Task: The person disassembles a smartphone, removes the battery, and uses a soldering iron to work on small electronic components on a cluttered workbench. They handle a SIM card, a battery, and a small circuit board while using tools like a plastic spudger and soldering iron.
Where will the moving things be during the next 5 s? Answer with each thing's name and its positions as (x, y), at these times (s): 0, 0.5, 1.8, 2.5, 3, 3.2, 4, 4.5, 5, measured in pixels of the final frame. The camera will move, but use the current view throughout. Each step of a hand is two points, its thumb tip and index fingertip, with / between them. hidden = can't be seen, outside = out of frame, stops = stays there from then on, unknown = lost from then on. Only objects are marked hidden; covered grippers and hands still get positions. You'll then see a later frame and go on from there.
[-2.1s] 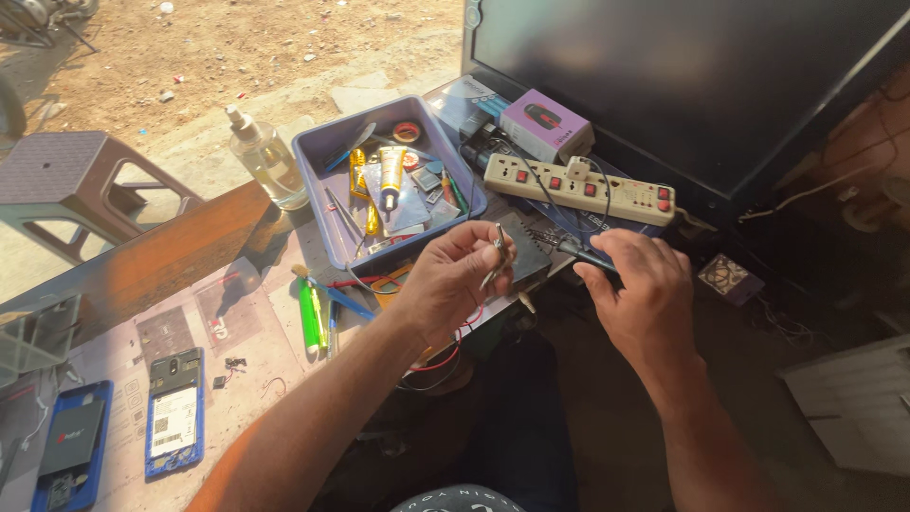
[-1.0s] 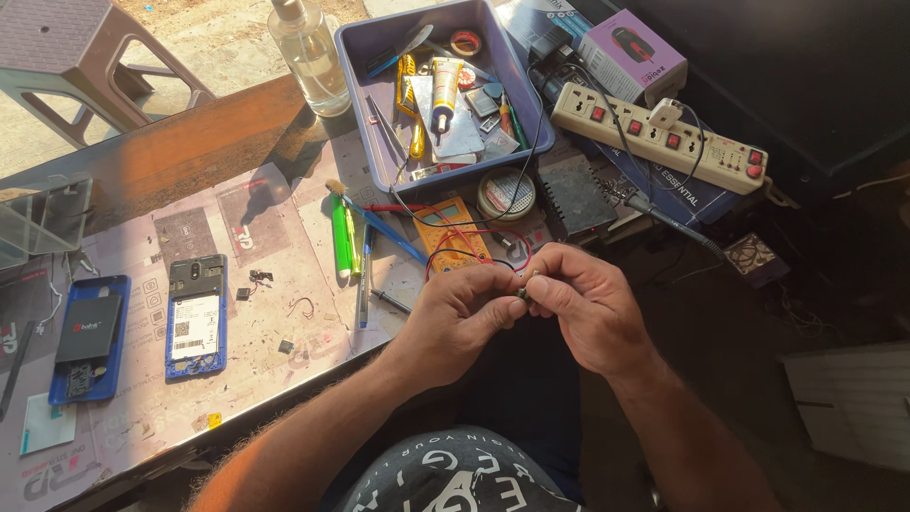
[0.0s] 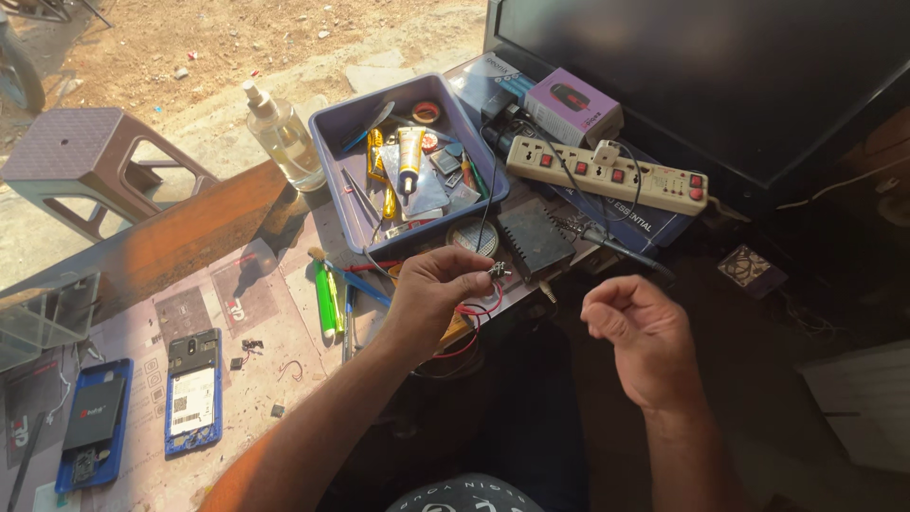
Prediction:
soldering iron: (611, 246) (611, 246) (582, 287) (511, 271) (453, 300) (464, 295) (448, 312) (474, 293) (446, 312)
left hand: (489, 275)/(493, 265) (529, 205)/(537, 203) (534, 294)/(544, 264) (420, 280)/(435, 235) (397, 302)/(407, 278) (374, 319)/(383, 256) (377, 324)/(388, 312) (359, 343)/(373, 271) (369, 319)/(381, 314)
right hand: (590, 308)/(591, 299) (543, 362)/(546, 355) (620, 320)/(619, 299) (534, 307)/(526, 289) (479, 333)/(474, 313) (481, 333)/(475, 313) (473, 342)/(464, 324) (484, 336)/(478, 323) (468, 341)/(462, 325)

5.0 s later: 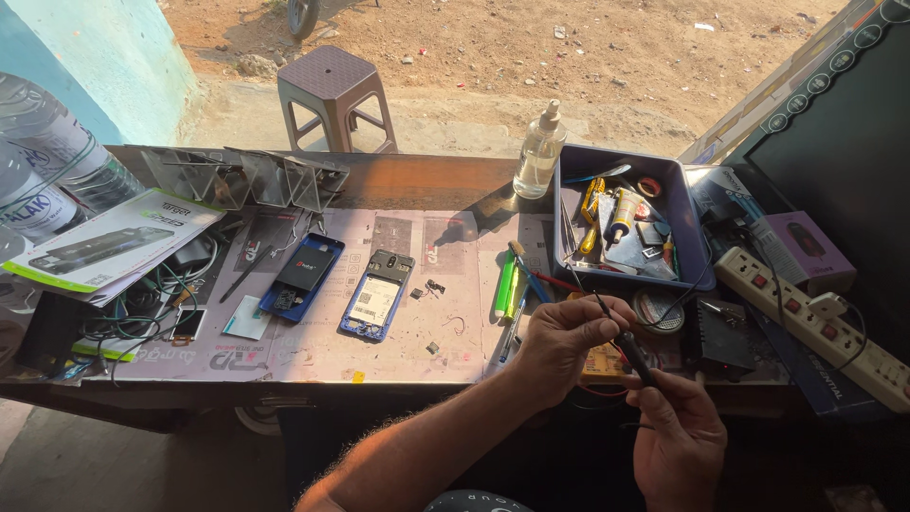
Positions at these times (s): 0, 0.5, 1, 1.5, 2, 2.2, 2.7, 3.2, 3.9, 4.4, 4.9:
soldering iron: (633, 356) (632, 354) (608, 350) (694, 370) (780, 417) (776, 406) (819, 402) (825, 379) stops
left hand: (611, 323)/(621, 324) (612, 318)/(630, 305) (582, 315)/(599, 278) (542, 299)/(547, 266) (585, 368)/(571, 367) (578, 386)/(563, 378) (452, 401)/(457, 361) (456, 371)/(455, 351) outside (400, 461)/(383, 472) (413, 453)/(404, 457)
right hand: (655, 391)/(655, 374) (654, 387)/(654, 372) (643, 386)/(646, 368) (739, 397)/(743, 386) (825, 421)/(838, 418) (815, 401)/(827, 397) (779, 396)/(830, 376) outside outside (554, 397)/(556, 400) (443, 341)/(448, 332)

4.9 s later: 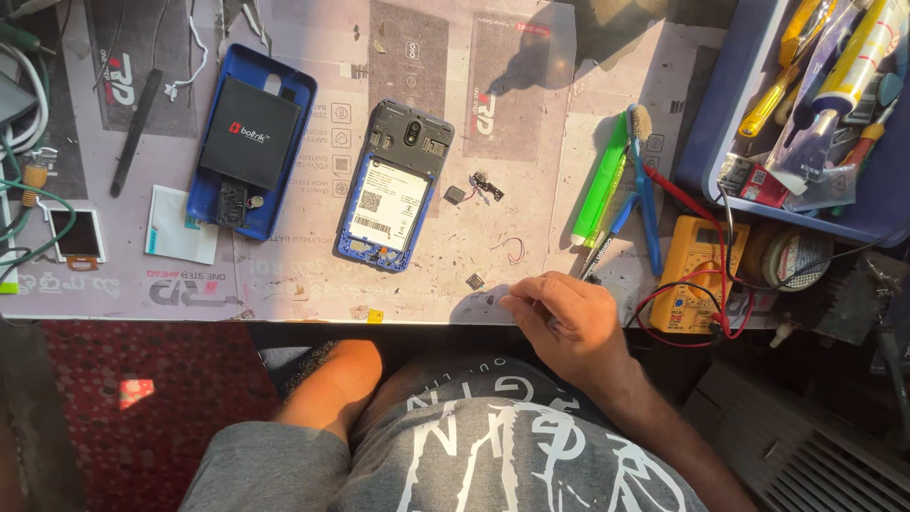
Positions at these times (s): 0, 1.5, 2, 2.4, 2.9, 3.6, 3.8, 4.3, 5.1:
round flux tub: (785, 259) (785, 259) outside outside (903, 266) outside outside (810, 372) (786, 353)
round labelled flux lid: (798, 259) (798, 259) outside outside outside outside outside (845, 381) (817, 363)
bright green tool: (601, 181) (601, 181) (601, 181) (601, 181) (601, 181) (601, 181) (601, 181) (601, 181) (706, 137)
yellow multimeter: (698, 276) (698, 276) (698, 276) (698, 276) (698, 276) (836, 292) (885, 290) outside outside
left hand: (440, 359)/(428, 358) (634, 412)/(657, 400) (867, 352)/outside (771, 338)/(824, 305) (774, 372)/(801, 340) (793, 375)/(818, 334) (849, 371)/(870, 331) (690, 298)/(655, 250) (715, 251)/(683, 243)
right hand: (509, 304)/(519, 295) (887, 306)/outside (905, 307)/outside (885, 324)/outside (899, 333)/outside outside outside (847, 488)/outside (810, 452)/(884, 390)

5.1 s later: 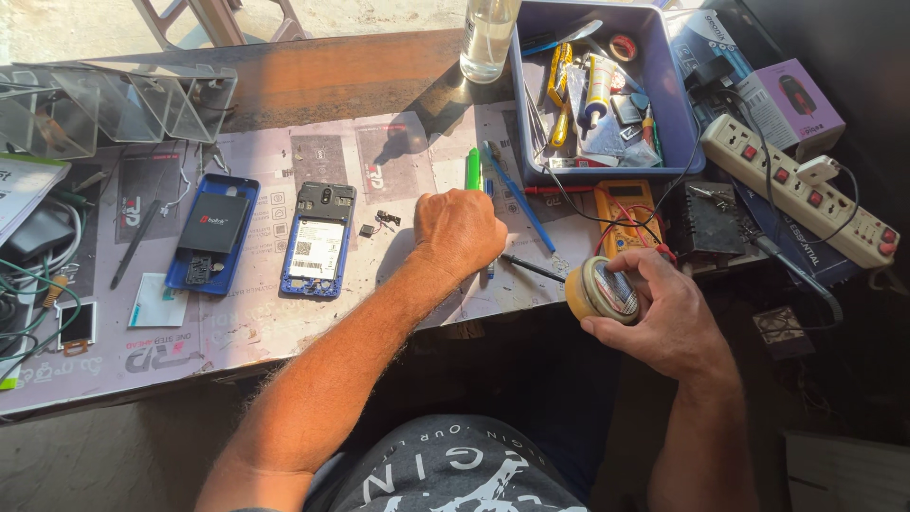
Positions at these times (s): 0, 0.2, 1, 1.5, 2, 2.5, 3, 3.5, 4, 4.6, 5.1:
round flux tub: (597, 293) (596, 294) (541, 223) (550, 230) (550, 230) (550, 230) (550, 230) (543, 229) (469, 230) stops
round labelled flux lid: (611, 289) (610, 290) (545, 218) (553, 225) (553, 225) (553, 225) (553, 225) (544, 222) (468, 222) stops
blue ballpoint pen: (489, 192) (489, 192) (490, 183) (490, 277) (433, 335) (306, 395) hidden hidden hidden hidden hidden
bright green tool: (473, 171) (472, 172) (456, 173) (455, 184) (455, 184) (455, 184) (455, 184) (455, 184) (455, 184) (467, 168) (471, 125)
slim yellow-green tweezers: hidden hidden (465, 179) (452, 197) (452, 197) (452, 197) (452, 197) (452, 197) (452, 197) (430, 208) (455, 171)
wooden drawer: hidden hidden hidden (315, 398) (258, 383) (254, 423) (271, 399) (254, 375) hidden hidden hidden
left hand: (494, 226)/(479, 229) (504, 236)/(476, 234) (484, 224)/(474, 231) (335, 392)/(336, 384) (242, 389)/(240, 389) (240, 443)/(258, 431) (220, 429)/(256, 410) (273, 395)/(282, 420) (398, 339)/(369, 322) (447, 192)/(447, 170) (471, 150)/(454, 144)
right hand: (588, 324)/(609, 268) (584, 324)/(605, 267) (522, 243)/(544, 219) (467, 287)/(460, 282) (420, 356)/(415, 336) (345, 390)/(331, 368) (555, 252)/(579, 224) (526, 246)/(557, 212) (458, 259)/(479, 212) (536, 223)/(543, 203) (520, 230)/(527, 207)

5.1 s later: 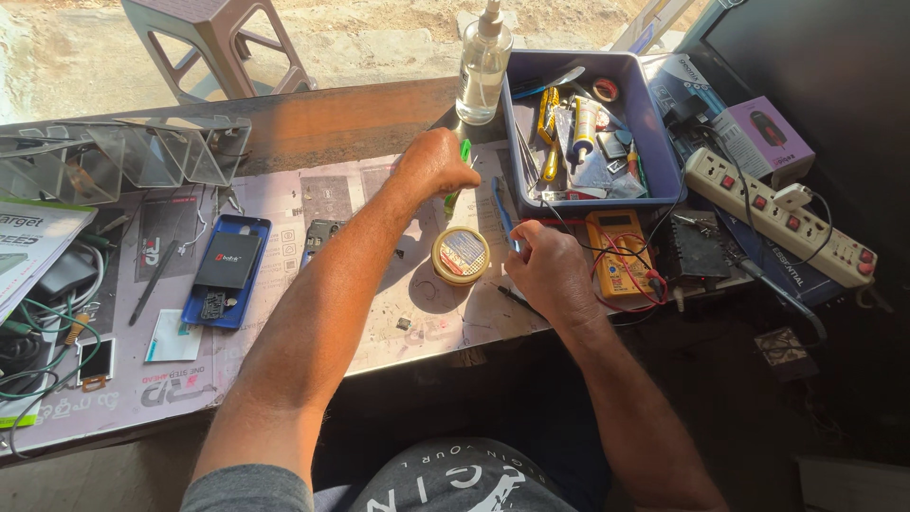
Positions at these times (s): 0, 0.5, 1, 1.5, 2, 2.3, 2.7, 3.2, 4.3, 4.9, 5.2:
round flux tub: (461, 259) (461, 259) (461, 259) (461, 259) (463, 254) (457, 249) (448, 259) (441, 266) (481, 276) (488, 287) (520, 291)
round labelled flux lid: (461, 253) (461, 253) (461, 253) (461, 253) (464, 247) (459, 243) (447, 254) (441, 260) (484, 271) (467, 192) (486, 201)
bright green tool: (461, 164) (467, 172) (470, 196) stops
blue toothbrush: (503, 210) (500, 206) (492, 199) (476, 229) stops
black multimeter probe: (515, 297) (515, 297) (515, 297) (528, 297) (559, 217) (555, 238) (544, 245) stops
left hand: (466, 183)/(450, 178) (465, 188)/(455, 182) (457, 187)/(452, 194) (465, 170)/(430, 152) (478, 240)/(454, 213) (475, 280)/(456, 249) (469, 286)/(451, 271) (444, 294)/(438, 234) (489, 313)/(481, 247) (444, 176)/(462, 194) (487, 171)/(466, 181)
right hand: (511, 256)/(517, 235) (507, 246)/(511, 233) (502, 234)/(507, 227) (538, 311)/(537, 296) (540, 242)/(541, 222) (568, 289)/(588, 266) (578, 293)/(583, 289) (549, 310)/(559, 300) (504, 308)/(518, 280) (478, 309)/(504, 245) (506, 321)/(542, 260)

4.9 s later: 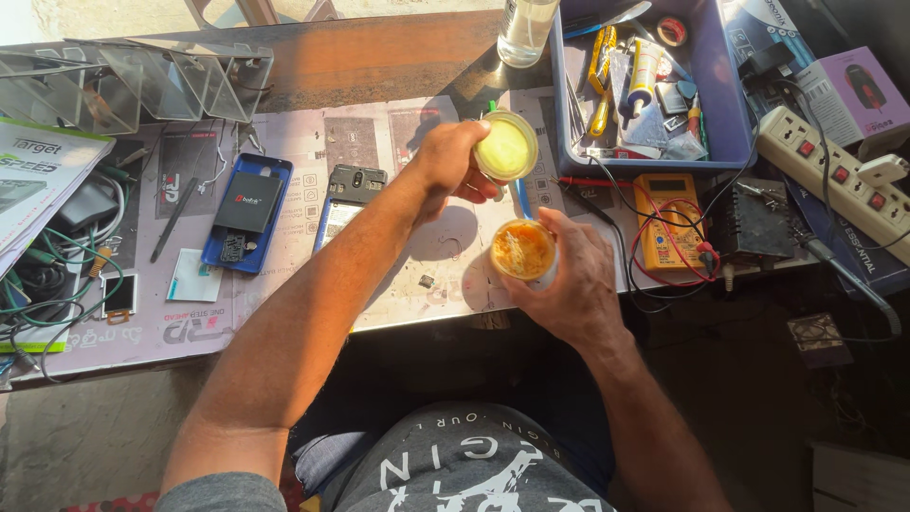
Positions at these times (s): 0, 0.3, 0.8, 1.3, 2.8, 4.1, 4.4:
round flux tub: (522, 252) (556, 258) (548, 244) stops
round labelled flux lid: (505, 146) (525, 158) (533, 154) stops
short thin wire: hidden hidden (430, 221) (403, 241) (413, 252) (398, 261) (392, 262)
left hand: (482, 127)/(499, 149) (530, 124)/(504, 134) (331, 264)/(305, 276) (446, 291)/(416, 280) (407, 282)/(401, 260) (391, 296)/(381, 277) (393, 300)/(384, 279)
right hand: (509, 274)/(545, 208) (538, 290)/(585, 226) (549, 262)/(571, 247) (458, 246)/(457, 233) (472, 251)/(469, 243) (456, 257)/(457, 255) (464, 262)/(463, 255)

